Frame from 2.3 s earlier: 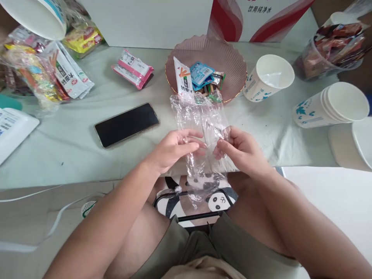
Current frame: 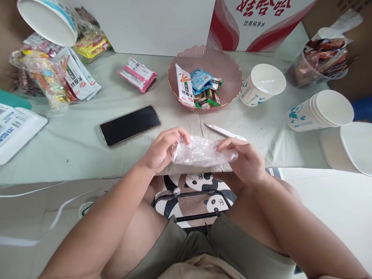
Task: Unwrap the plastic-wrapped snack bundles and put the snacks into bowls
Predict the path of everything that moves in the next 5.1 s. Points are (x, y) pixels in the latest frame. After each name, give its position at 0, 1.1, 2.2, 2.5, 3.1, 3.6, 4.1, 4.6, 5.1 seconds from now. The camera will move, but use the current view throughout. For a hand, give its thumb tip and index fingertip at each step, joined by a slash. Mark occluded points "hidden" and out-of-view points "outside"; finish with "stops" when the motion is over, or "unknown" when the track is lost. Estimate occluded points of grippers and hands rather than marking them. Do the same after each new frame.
clear plastic wrap: (203, 153) (204, 149) hidden hidden hidden hidden (270, 82) stops
pink and brown snack bundle: (138, 74) (138, 74) (138, 74) (138, 74) (131, 64) (204, 145) (192, 131) (187, 132) (166, 116)
white utility knife: (225, 132) (225, 132) (225, 132) (225, 132) hidden hidden (233, 130) (203, 142) (208, 144)
left hand: (188, 138)/(187, 144) (198, 158)/(211, 138) (202, 124)/(198, 131) (126, 86)/(137, 98) (85, 78)/(99, 98) (205, 153)/(196, 126) (193, 135)/(187, 118) (189, 135)/(184, 120) (156, 117)/(150, 104)
right hand: (226, 143)/(222, 154) (210, 151)/(214, 137) (255, 86)/(259, 87) (235, 45)/(238, 51) (131, 76)/(133, 59) unknown

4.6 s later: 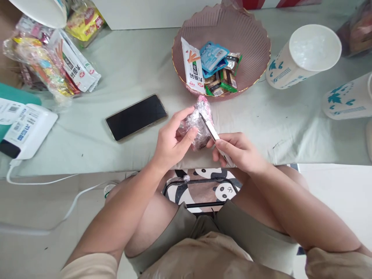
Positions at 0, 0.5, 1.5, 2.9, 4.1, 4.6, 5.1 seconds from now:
pink and brown snack bundle: (196, 126) (172, 106) (191, 118) (217, 131) (217, 130) (217, 98) (217, 53)
clear plastic wrap: hidden hidden (202, 155) (209, 160) hidden (112, 122) (102, 143)
white utility knife: (215, 137) (220, 138) (244, 125) stops
left hand: (198, 129)/(192, 110) (160, 110)/(152, 93) (186, 121)/(178, 102) (215, 148)/(192, 145) unknown
right hand: (208, 144)/(208, 151) (217, 147)/(217, 154) (224, 168)/(223, 170) (210, 140)/(212, 120) (219, 127)/(206, 126) unknown

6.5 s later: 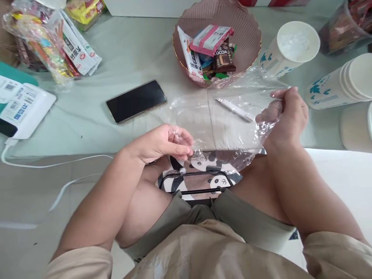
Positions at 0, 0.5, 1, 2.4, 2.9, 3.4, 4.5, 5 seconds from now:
clear plastic wrap: (227, 124) (243, 125) (237, 119) (197, 109) (184, 130) (181, 123) (198, 106) (213, 97)
left hand: (193, 154)/(191, 144) (172, 141)/(180, 160) (194, 99)/(186, 112) (128, 98)/(123, 98) (165, 95)/(155, 100) (169, 91)/(161, 94) (152, 74)/(178, 95) (189, 107)/(176, 87)
right hand: (289, 90)/(276, 97) (316, 88)/(301, 96) (308, 79)/(292, 97) (257, 102)/(265, 111) (250, 106)/(259, 96) (210, 134)/(206, 125) (206, 114)/(214, 119) (231, 108)/(237, 82)

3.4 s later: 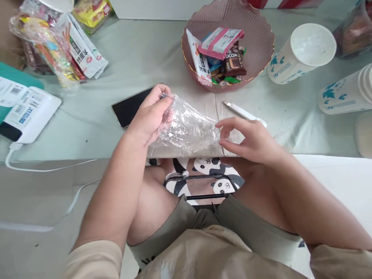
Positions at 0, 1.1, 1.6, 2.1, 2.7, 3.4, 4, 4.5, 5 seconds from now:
clear plastic wrap: (189, 128) (208, 111) (225, 102) (221, 105) (225, 113) (220, 117) (232, 110) (225, 111) (219, 128)
left hand: (177, 95)/(169, 98) (163, 79)/(187, 99) (201, 112)/(186, 91) (205, 133)/(211, 113) (205, 127)/(203, 129) (209, 122)/(194, 91) (206, 121)/(205, 114) (202, 123)/(209, 106) (204, 126)/(205, 127)
right hand: (220, 140)/(216, 130) (218, 120)/(225, 125) (246, 113)/(250, 86) (231, 132)/(250, 84) (249, 127)/(249, 117) (230, 118)/(229, 112) (246, 110)/(248, 94) (243, 120)/(258, 84) (237, 124)/(240, 103)

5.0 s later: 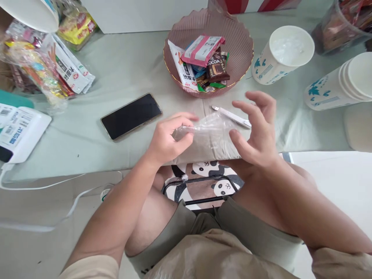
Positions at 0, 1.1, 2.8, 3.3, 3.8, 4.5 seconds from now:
wrapped white and green snack bundle: (70, 66) (70, 66) (70, 66) (70, 66) (67, 66) (174, 87)
left hand: (192, 134)/(193, 135) (204, 132)/(202, 124) (202, 117)/(200, 119) (70, 57)/(86, 80) (66, 85)/(75, 104) (184, 124)/(165, 71)

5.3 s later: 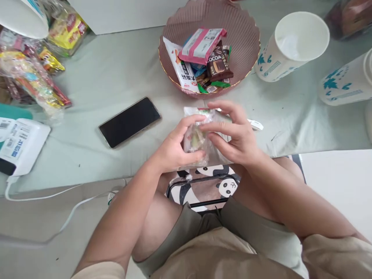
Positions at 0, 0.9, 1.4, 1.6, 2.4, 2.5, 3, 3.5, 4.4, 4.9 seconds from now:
white utility knife: (253, 124) (222, 132) (224, 142) (216, 143) (208, 148) (208, 148) (217, 130) (248, 120) stops
wrapped white and green snack bundle: (201, 133) (188, 122) (196, 123) (196, 124) (168, 109) (165, 108) (156, 106) (194, 128) (180, 125) (197, 157)
left hand: (206, 154)/(205, 121) (194, 138)/(191, 116) (208, 145)/(201, 126) (208, 145)/(200, 127) (178, 133)/(158, 100) (176, 128)/(154, 96) (137, 118)/(134, 99) (197, 138)/(190, 119) (177, 133)/(169, 113) (197, 160)/(200, 133)
right hand: (208, 134)/(199, 133) (215, 125)/(213, 140) (211, 132)/(214, 152) (203, 136)/(211, 154) (196, 152)/(212, 165) (196, 153)/(214, 166) (215, 136)/(214, 136) (210, 138)/(210, 117) (209, 180)/(211, 185) (216, 128)/(213, 129)

